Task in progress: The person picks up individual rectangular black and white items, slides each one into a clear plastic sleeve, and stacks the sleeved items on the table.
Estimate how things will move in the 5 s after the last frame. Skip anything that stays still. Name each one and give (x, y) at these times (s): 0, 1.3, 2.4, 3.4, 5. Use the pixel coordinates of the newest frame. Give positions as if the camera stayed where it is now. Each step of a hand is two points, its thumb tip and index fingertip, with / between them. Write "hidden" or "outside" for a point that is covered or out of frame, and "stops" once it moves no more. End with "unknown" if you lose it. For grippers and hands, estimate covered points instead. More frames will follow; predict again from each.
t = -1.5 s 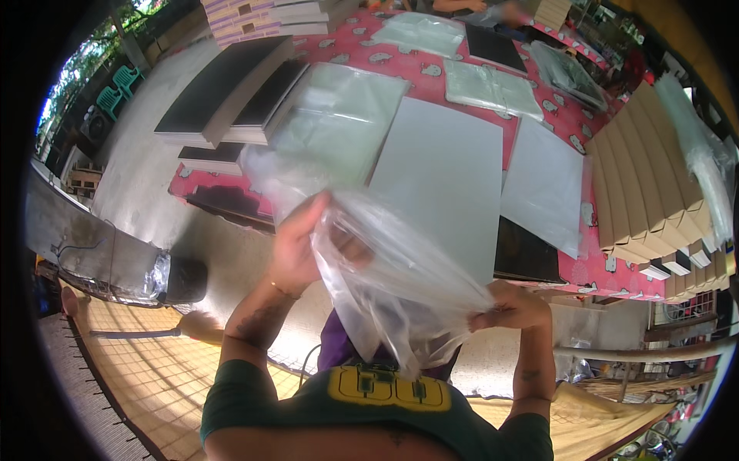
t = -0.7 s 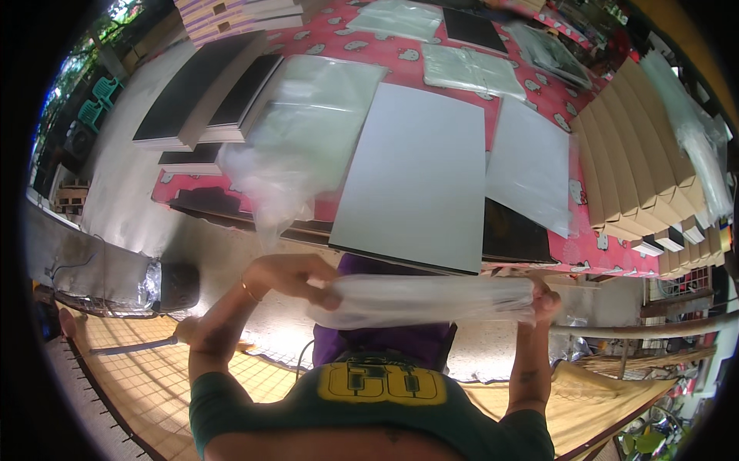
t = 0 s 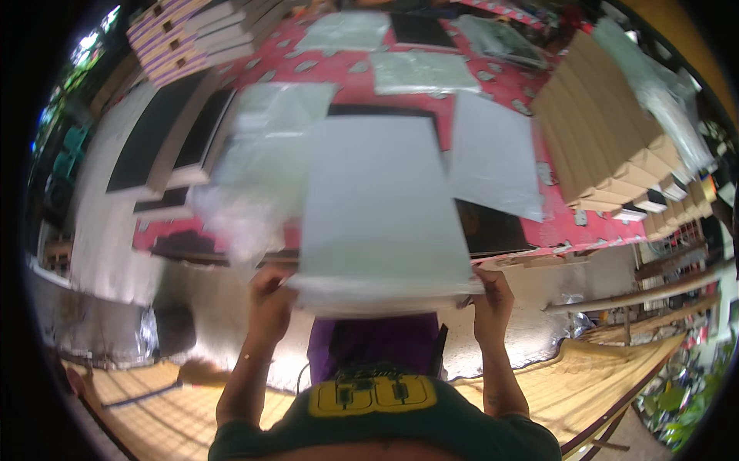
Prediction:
black and white board: (381, 207) (405, 9) (506, 148) stops
clear plastic sleeve: (383, 294) (405, 12) (507, 150) (506, 143) (506, 143)
clear plastic sleeve: hidden hidden hidden (680, 111) (495, 152)
left hand: (296, 291)/(295, 265) (338, 61)/(342, 54) (252, 220)/(251, 212) (246, 224)/(240, 205) (307, 208)/(291, 158)
right hand: (472, 286)/(474, 267) (526, 125)/(505, 105) (546, 202)/(540, 195) (660, 93)/(664, 92) (583, 124)/(562, 111)

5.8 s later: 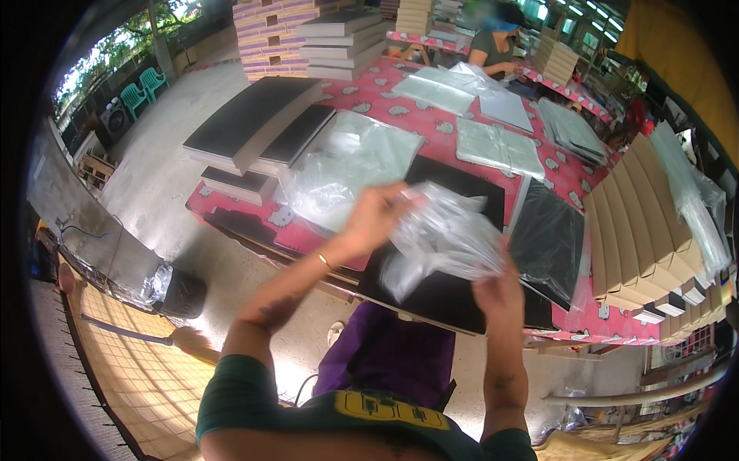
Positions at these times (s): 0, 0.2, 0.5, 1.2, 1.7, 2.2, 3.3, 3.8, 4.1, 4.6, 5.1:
black and white board: (439, 248) (439, 248) (439, 248) (439, 248) (439, 248) (439, 248) (437, 261) (481, 134) (471, 150) (530, 147) (547, 230)
clear plastic sleeve: (450, 236) (514, 238) (535, 258) (437, 255) (439, 258) (463, 293) (435, 319) (506, 129) (480, 148) (540, 148) (548, 231)
clear plastic sleeve: (427, 230) (300, 120) (316, 176) stops
left hand: (404, 200)/(403, 201) (253, 116)/(257, 111) (368, 218)/(370, 196) (365, 248)/(378, 241) (387, 244)/(391, 240) (389, 288)/(395, 291) (340, 303)/(340, 289) (369, 148)/(381, 138) (368, 213)/(373, 207) (464, 164)/(465, 157) (431, 228)/(434, 229)
right hand: (517, 241)/(495, 237) (604, 268)/(593, 257) (512, 250)/(516, 234) (491, 284)/(487, 253) (539, 275)/(524, 269) (521, 310)/(508, 314) (505, 350)/(511, 324) (564, 198)/(555, 183) (506, 253)/(501, 252) (562, 249)/(554, 242) (567, 282)/(573, 277)

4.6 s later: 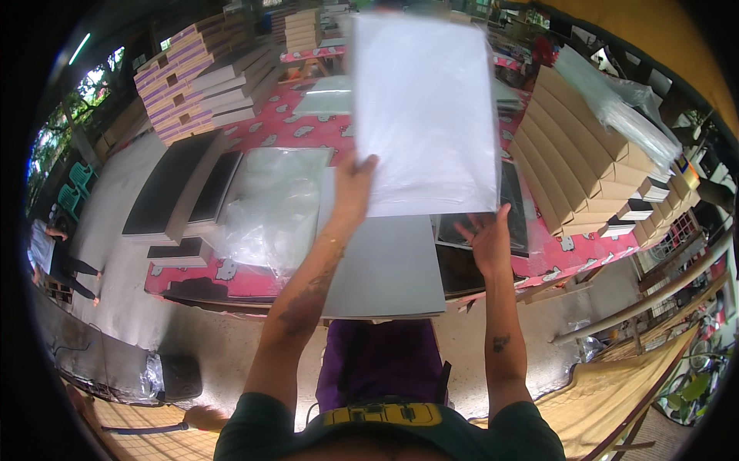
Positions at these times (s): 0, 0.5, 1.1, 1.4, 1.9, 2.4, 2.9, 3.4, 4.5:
black and white board: (424, 121) (481, 192) (442, 200) stops
clear plastic sleeve: (424, 119) (481, 192) (442, 200) stops
clear plastic sleeve: (263, 225) (263, 225) (256, 233) (265, 235) (352, 223) (385, 223) (395, 215) (366, 238) (384, 283)
left hand: (371, 159)/(371, 152) (359, 231)/(364, 230) (247, 219)/(246, 216) (277, 187)/(279, 185) (343, 248)/(329, 204) (277, 241)/(281, 216) (337, 197)/(338, 177) (313, 225)/(308, 217) (315, 264)/(326, 272)
right hand: (498, 205)/(489, 200) (522, 232)/(527, 225) (413, 227)/(420, 202) (305, 251)/(308, 213) (413, 170)/(394, 177) (461, 165)/(452, 169) (448, 192)/(441, 186) (487, 211)/(465, 207) (477, 257)/(470, 279)

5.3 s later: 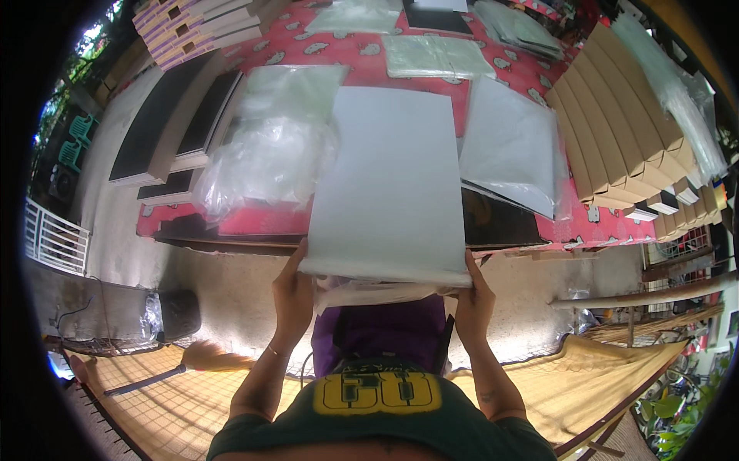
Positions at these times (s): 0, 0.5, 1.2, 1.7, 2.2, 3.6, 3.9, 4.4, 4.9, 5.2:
black and white board: (390, 182) (375, 138) (424, 50) (538, 82) (517, 139) (517, 151) stops
clear plastic sleeve: (387, 282) (369, 143) (425, 50) (538, 82) (516, 139) (517, 151) stops
clear plastic sleeve: hidden hidden hidden hidden (246, 179) (375, 179) (377, 189) (374, 179) (370, 178) (379, 189)
left hand: (308, 272)/(308, 246) (172, 161)/(200, 106) (346, 106)/(347, 94) (489, 111)/(484, 115) (300, 154)/(307, 152) (408, 183)/(400, 142) (406, 176)/(396, 166) (382, 161)/(378, 154) (346, 155)/(345, 153) (305, 188)/(303, 173)
right hand: (462, 282)/(467, 255) (625, 171)/(605, 123) (480, 140)/(472, 132) (574, 156)/(573, 152) (552, 191)/(552, 192) (427, 158)/(424, 159) (435, 154)/(415, 152) (420, 168)/(415, 157) (426, 184)/(426, 169) (479, 192)/(469, 174)

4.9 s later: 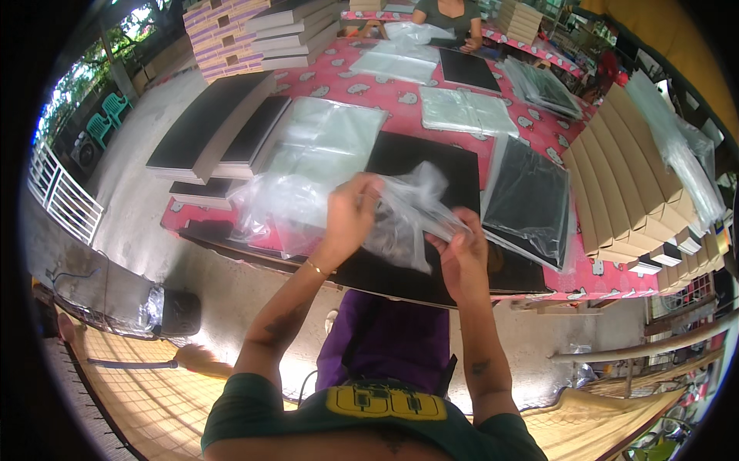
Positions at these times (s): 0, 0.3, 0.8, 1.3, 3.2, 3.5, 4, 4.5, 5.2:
black and white board: (413, 213) (413, 213) (413, 213) (413, 213) (451, 116) (488, 103) (545, 175) (528, 194) (526, 198)
clear plastic sleeve: (406, 216) (416, 224) (424, 234) (429, 285) (452, 113) (490, 99) (545, 175) (528, 194) (526, 198)
black and white board: hidden hidden hidden hidden (417, 284) (417, 284) (416, 259) (409, 241) (406, 214)
clear plastic sleeve: (281, 210) (281, 210) (281, 210) (281, 210) (281, 210) (281, 210) (281, 210) (281, 210) (261, 213)
left hand: (386, 192)/(386, 190) (348, 215)/(349, 202) (354, 225)/(359, 225) (354, 271)/(364, 275) (376, 149)/(377, 139) (434, 124)/(431, 122) (427, 251)/(429, 216) (424, 240)/(428, 207) (323, 204)/(321, 180)
right hand: (454, 226)/(454, 214) (498, 235)/(491, 220) (528, 235)/(512, 226) (510, 277)/(491, 284) (493, 192)/(486, 189) (551, 199)/(549, 190) (570, 238)/(575, 233) (510, 227)/(525, 207) (424, 232)/(422, 205)

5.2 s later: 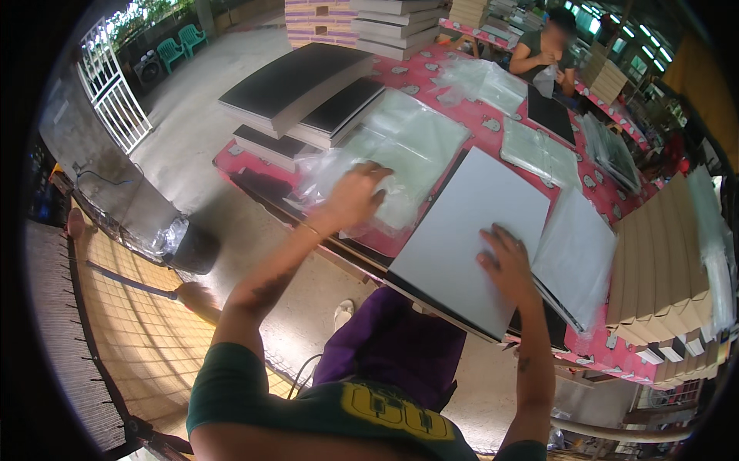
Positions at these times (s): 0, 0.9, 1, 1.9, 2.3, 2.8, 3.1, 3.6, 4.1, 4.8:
black and white board: (473, 236) (498, 237) (498, 237) (498, 237) (498, 237) (498, 237) (498, 237) (498, 237) (498, 237) (487, 247)
clear plastic sleeve: (341, 190) (421, 240) (431, 247) (480, 286) (492, 234) (480, 328) (457, 322) (425, 335) (445, 370) (444, 315)
left hand: (392, 200)/(397, 176) (430, 205)/(436, 201) (437, 210)/(439, 211) (413, 248)/(429, 247) (434, 214)/(422, 201) (427, 305)/(421, 312) (392, 292)/(403, 293) (376, 296)/(388, 307) (365, 345)/(371, 346) (384, 274)/(393, 268)
right hand: (478, 258)/(484, 232) (463, 215)/(454, 209) (475, 222)/(468, 216) (535, 308)/(541, 273) (544, 296)/(551, 288) (546, 320)/(524, 309) (519, 349)/(499, 338) (488, 389)/(476, 381) (509, 379)/(487, 375) (497, 353)/(510, 329)

